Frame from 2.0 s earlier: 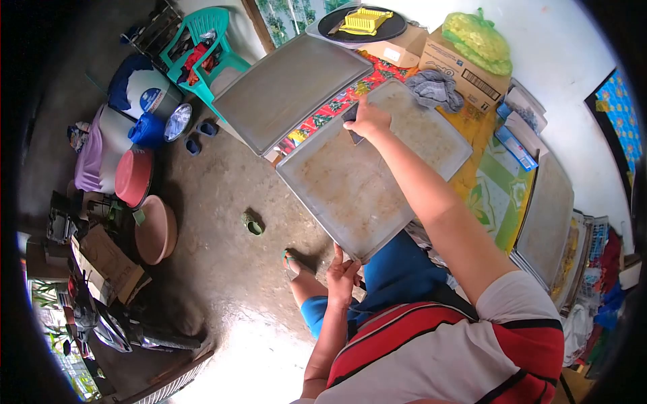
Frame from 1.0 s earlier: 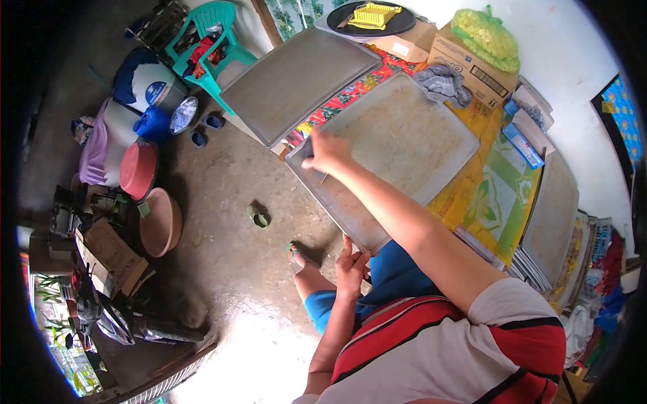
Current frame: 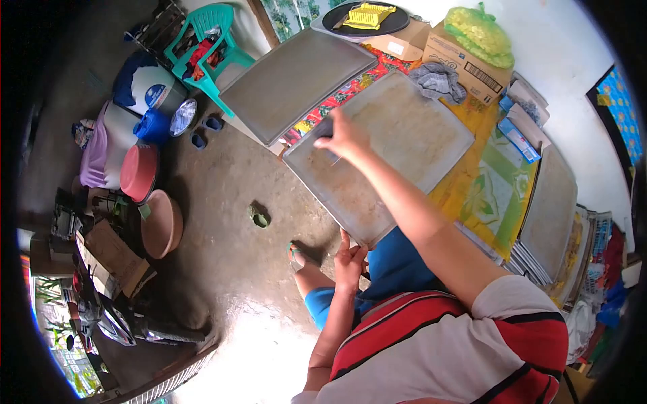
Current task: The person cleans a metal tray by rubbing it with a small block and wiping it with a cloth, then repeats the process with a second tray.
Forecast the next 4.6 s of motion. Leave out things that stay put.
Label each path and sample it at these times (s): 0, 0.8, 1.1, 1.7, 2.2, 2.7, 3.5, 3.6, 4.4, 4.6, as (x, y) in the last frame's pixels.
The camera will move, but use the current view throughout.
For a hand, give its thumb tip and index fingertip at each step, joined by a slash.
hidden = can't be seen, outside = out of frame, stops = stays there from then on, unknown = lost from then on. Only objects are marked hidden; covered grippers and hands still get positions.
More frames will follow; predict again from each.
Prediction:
small dark flat scraper: (325, 133) (316, 169) (330, 155) (370, 152) (404, 142) (284, 191) (340, 196) (342, 192) (311, 178) (315, 177)
left hand: (364, 247)/(342, 228) (365, 246)/(342, 228) (365, 248)/(343, 229) (364, 247)/(342, 228) (365, 246)/(342, 228) (366, 248)/(359, 233) (365, 247)/(361, 237) stops
right hand: (317, 143)/(335, 118) (316, 180)/(325, 154) (324, 170)/(341, 140) (367, 165)/(382, 140) (390, 149)/(411, 136) (297, 198)/(294, 190) (358, 209)/(347, 210) (356, 202)/(344, 201) (315, 164)/(309, 152) (319, 163)/(314, 150)

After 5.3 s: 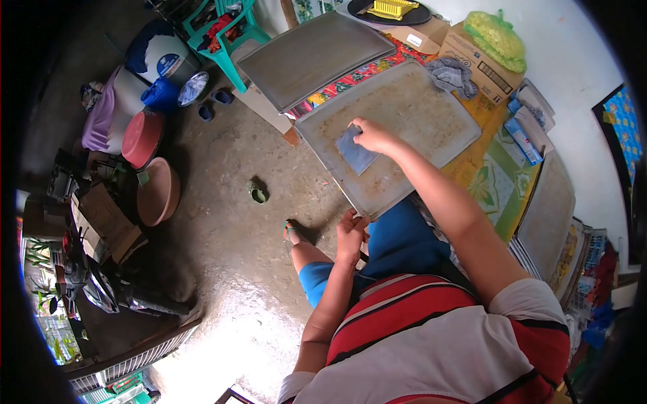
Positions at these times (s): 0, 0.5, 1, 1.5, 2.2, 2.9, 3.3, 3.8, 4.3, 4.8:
small dark flat scraper: (355, 150) (326, 166) (293, 176) (364, 122) (302, 149) (326, 119) (285, 146) (307, 159) (421, 110) (424, 76)
left hand: (367, 218)/(366, 211) (366, 219)/(365, 212) (366, 218)/(365, 211) (366, 217)/(366, 211) (366, 218)/(365, 212) (366, 218)/(365, 213) (367, 218)/(366, 211) (367, 219)/(366, 212) (367, 219)/(343, 198) (367, 221)/(343, 199)
right hand: (356, 138)/(350, 128) (330, 154)/(325, 143) (315, 179)/(304, 172) (369, 114)/(379, 103) (316, 151)/(306, 138) (322, 115)/(331, 99) (285, 148)/(273, 133) (316, 158)/(304, 143) (414, 104)/(434, 96) (421, 70)/(439, 67)

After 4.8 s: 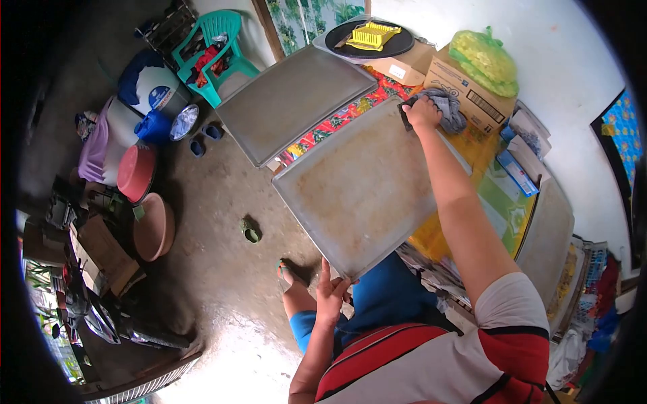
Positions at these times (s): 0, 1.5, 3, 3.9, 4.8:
small dark flat scraper: (408, 113) (290, 178) (307, 223) (320, 219) (286, 203)
left hand: (347, 282)/(324, 258) (350, 281)/(327, 257) (347, 278)/(342, 262) stops
right hand: (404, 107)/(424, 101) (289, 182)/(301, 161) (303, 213)/(304, 198) (315, 206)/(320, 192) (288, 193)/(293, 178)

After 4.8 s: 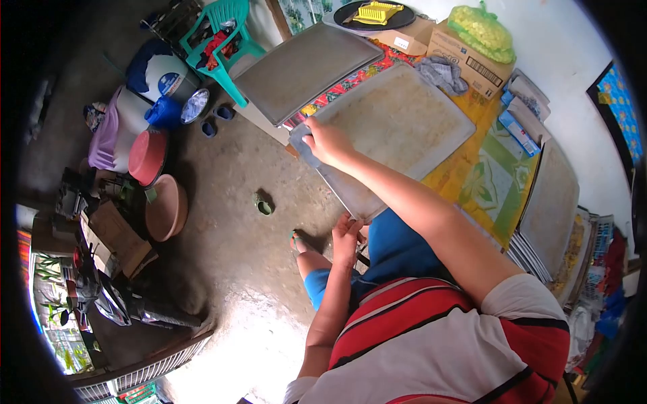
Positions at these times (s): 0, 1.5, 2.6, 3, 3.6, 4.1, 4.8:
small dark flat scraper: (304, 145) (490, 148) stops
gray cloth: (441, 76) (441, 76) (411, 84) (377, 92) (401, 79) (424, 73) (396, 93)
left hand: (361, 221)/(360, 210) (357, 225)/(333, 199) (355, 215)/(325, 195) (354, 214)/(325, 194) (353, 219)/(324, 199) stops
right hand: (306, 138)/(310, 125) (469, 107)/(481, 98) (394, 84)/(410, 68) (360, 101)/(369, 85) (397, 70)/(398, 67) (431, 45)/(438, 37) (372, 87)/(386, 73)

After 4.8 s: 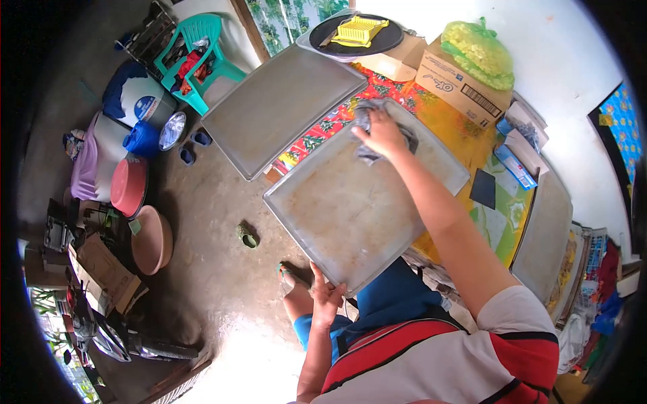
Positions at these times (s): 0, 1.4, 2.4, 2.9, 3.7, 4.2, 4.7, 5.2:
stained metal baking tray: (362, 193) (369, 193) (373, 194) (377, 201) (387, 208) (373, 191) (376, 186) (367, 193)
gray cloth: (382, 131) (354, 164) (357, 238) (268, 278) (298, 247) (438, 168) (358, 240) (440, 157)
left hand: (343, 285)/(309, 264) (323, 255)/(326, 250) (301, 261)/(312, 242) (294, 264)/(314, 240) (303, 282)/(300, 257) (332, 261)/(305, 248) (331, 259)/(307, 246) (334, 261)/(312, 245)
right hand: (356, 128)/(371, 109) (358, 137)/(367, 118) (349, 245)/(367, 210) (267, 280)/(255, 257) (291, 239)/(296, 213) (442, 158)/(460, 144) (358, 267)/(356, 239) (434, 164)/(449, 146)

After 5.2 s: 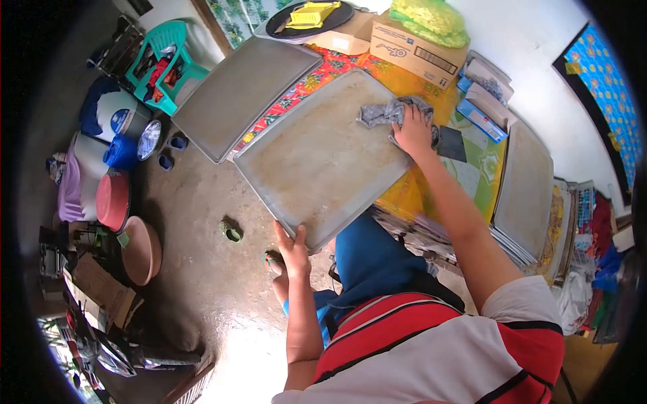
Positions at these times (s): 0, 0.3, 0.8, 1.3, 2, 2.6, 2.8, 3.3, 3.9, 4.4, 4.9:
gray cloth: (398, 116) (366, 91) (257, 169) (300, 150) (337, 85) (214, 229) (216, 224) (261, 148) (343, 83) (400, 134) (321, 232)
left hand: (303, 228)/(281, 216) (303, 230)/(278, 219) (304, 228)/(279, 218) (302, 238)/(278, 228) (296, 232)/(267, 218) (302, 228)/(283, 215) (302, 227)/(292, 217) (298, 228)/(281, 222) (293, 226)/(290, 230) (289, 225)/(289, 229) (290, 218)/(291, 223)
right hand: (393, 124)/(406, 105) (358, 94)/(371, 76) (266, 185)/(257, 166) (307, 149)/(306, 137) (323, 94)/(334, 75) (218, 236)/(215, 223) (213, 219)/(211, 198) (265, 158)/(258, 143) (340, 89)/(347, 74) (399, 146)/(407, 130) (326, 246)/(324, 233)

